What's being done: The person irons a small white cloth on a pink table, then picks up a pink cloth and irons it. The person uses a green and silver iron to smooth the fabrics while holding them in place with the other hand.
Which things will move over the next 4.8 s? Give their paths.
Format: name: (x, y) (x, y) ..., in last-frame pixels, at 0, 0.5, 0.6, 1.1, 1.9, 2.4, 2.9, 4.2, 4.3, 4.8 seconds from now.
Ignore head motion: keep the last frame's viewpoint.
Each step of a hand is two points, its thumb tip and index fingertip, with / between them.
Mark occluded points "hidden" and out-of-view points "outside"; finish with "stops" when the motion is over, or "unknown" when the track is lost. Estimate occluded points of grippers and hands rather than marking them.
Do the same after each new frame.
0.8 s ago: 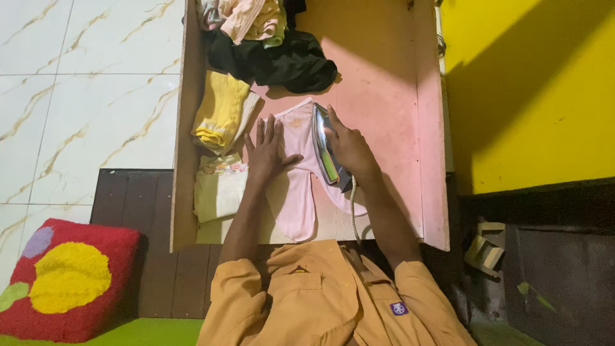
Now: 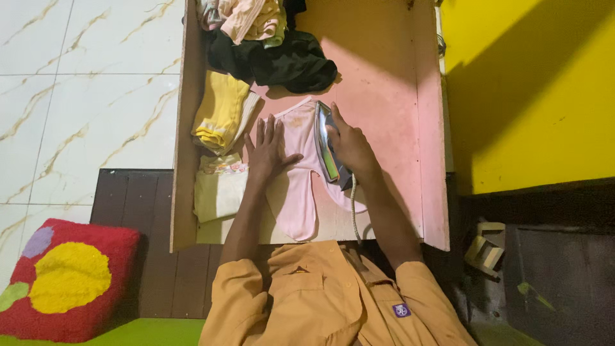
green and silver iron: (332, 146) (336, 153) (341, 159) (342, 162) (322, 141) (327, 143) (328, 144) (337, 151) (336, 147) (336, 143)
right hand: (327, 128)/(334, 102) (334, 140)/(341, 111) (337, 145)/(344, 118) (337, 147)/(343, 120) (318, 128)/(317, 103) (324, 126)/(326, 104) (325, 127)/(328, 103) (335, 135)/(343, 111) (333, 128)/(341, 105) (333, 125)/(342, 101)

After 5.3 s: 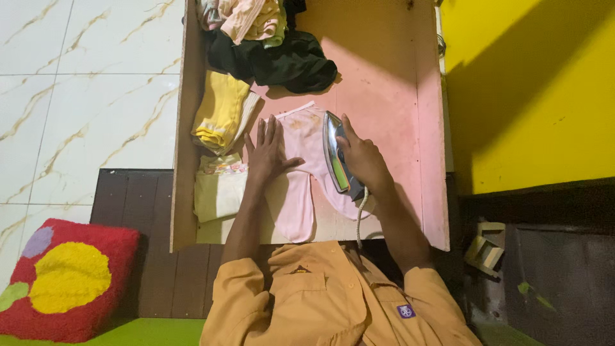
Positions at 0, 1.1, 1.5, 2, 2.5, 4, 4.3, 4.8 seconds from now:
green and silver iron: (340, 156) (337, 155) (321, 153) (322, 154) (323, 152) (342, 165) (346, 171) (351, 171)
right hand: (338, 140)/(345, 116) (335, 140)/(341, 116) (316, 139)/(315, 116) (317, 138)/(318, 116) (319, 138)/(322, 115) (341, 150)/(349, 125) (346, 156)/(354, 130) (350, 157)/(360, 131)

